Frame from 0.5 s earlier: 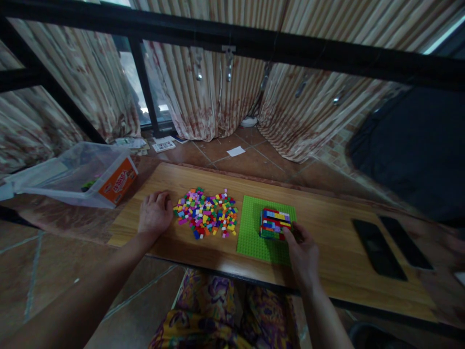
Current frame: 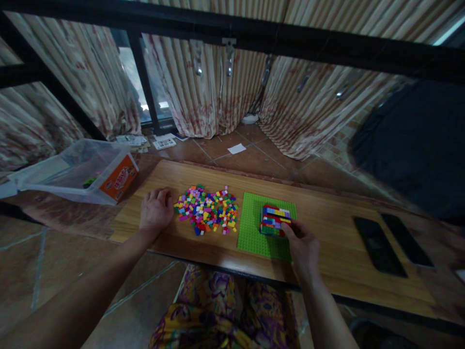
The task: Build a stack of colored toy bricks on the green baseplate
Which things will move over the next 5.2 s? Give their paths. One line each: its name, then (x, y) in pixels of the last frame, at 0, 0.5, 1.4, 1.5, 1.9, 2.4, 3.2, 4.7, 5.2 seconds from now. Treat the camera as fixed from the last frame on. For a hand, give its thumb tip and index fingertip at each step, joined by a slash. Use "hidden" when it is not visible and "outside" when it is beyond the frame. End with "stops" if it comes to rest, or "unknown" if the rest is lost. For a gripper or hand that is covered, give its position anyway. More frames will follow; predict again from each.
small yellow brick: (235, 230) (235, 230) (234, 231) (236, 232) (296, 233) (290, 225) (290, 223) hidden hidden
right hand: (284, 223)/(286, 219) (307, 226)/(298, 224) (235, 231)/(233, 232) (239, 233)/(236, 233) (295, 235)/(294, 234) (291, 228)/(289, 225) (290, 225)/(293, 222) (234, 229)/(232, 224) (234, 231)/(232, 228)

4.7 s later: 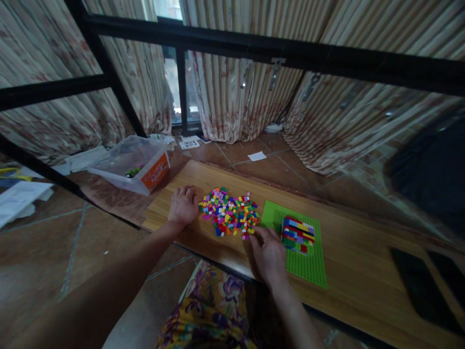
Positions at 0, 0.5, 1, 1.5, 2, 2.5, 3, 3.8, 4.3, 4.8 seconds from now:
lime green brick: hidden (256, 236) (256, 235) (254, 235) (255, 234) (262, 231) (302, 253) (312, 241) stops
right hand: (254, 235)/(251, 229) (253, 237)/(251, 234) (258, 237)/(255, 233) (258, 232)/(251, 231) (259, 233)/(250, 232) (264, 235)/(260, 230) (305, 256)/(302, 249) (314, 244)/(312, 242) stops

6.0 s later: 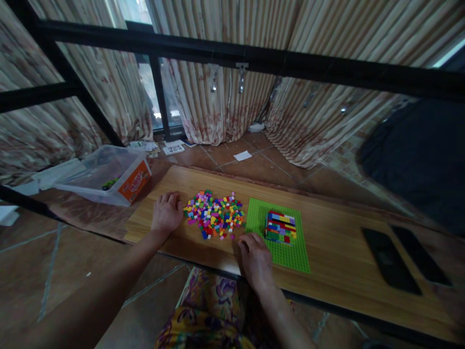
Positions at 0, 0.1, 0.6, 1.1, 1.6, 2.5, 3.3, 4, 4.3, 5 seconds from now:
yellow square brick: (239, 238) (245, 242) (294, 237) (293, 234) (294, 234) (294, 240) (293, 241) (293, 235) stops
small teal brick: hidden hidden hidden hidden hidden hidden hidden hidden (229, 231) (254, 235)
right hand: (243, 242)/(237, 243) (249, 244)/(243, 245) (296, 238)/(294, 239) (293, 235)/(292, 236) (294, 235)/(294, 236) (301, 233)/(299, 230) (299, 231)/(298, 230) (237, 237)/(234, 234) (230, 233)/(226, 230) (257, 238)/(253, 236)

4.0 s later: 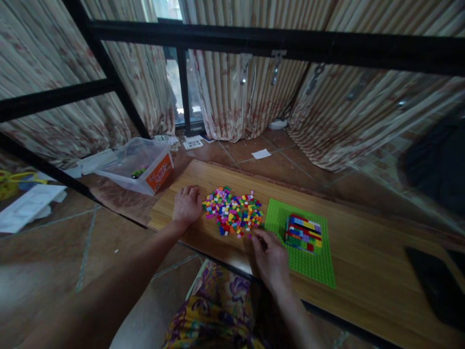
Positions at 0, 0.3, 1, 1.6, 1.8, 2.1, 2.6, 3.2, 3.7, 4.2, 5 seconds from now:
small teal brick: hidden (246, 229) (274, 237) (300, 235) (299, 234) (300, 233) hidden hidden hidden hidden hidden
right hand: (255, 237)/(251, 233) (247, 232)/(243, 228) (277, 240)/(271, 238) (303, 236)/(300, 237) (303, 234)/(303, 235) (303, 232)/(304, 234) (313, 241)/(310, 240) (238, 239)/(235, 237) (247, 237)/(243, 236) (246, 234)/(242, 236) (253, 228)/(249, 225)

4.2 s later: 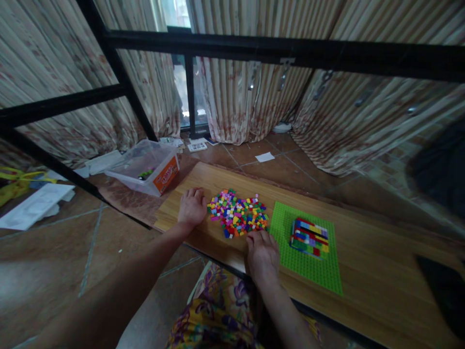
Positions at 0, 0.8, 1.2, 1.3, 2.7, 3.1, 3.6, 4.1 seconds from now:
small red brick: (248, 235) (255, 232) (248, 233) (245, 230) (296, 250) (303, 236) stops
right hand: (250, 237)/(247, 239) (259, 232)/(253, 228) (251, 233)/(245, 231) (248, 233)/(242, 230) (300, 253)/(297, 250) (309, 241)/(305, 238) (309, 239)/(307, 238) (308, 237)/(305, 238)

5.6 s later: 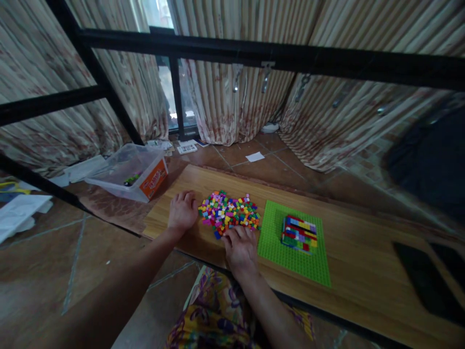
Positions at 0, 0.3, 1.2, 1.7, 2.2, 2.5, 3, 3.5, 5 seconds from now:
small pink brick: hidden hidden hidden hidden hidden (238, 233) (248, 231) (245, 229) (289, 229)
right hand: (226, 235)/(226, 238) (224, 235)/(228, 236) (225, 236)/(222, 237) (234, 241)/(227, 240) (239, 237)/(232, 232) (242, 237)/(234, 231) (249, 234)/(245, 232) (245, 232)/(243, 228) (292, 235)/(288, 232)

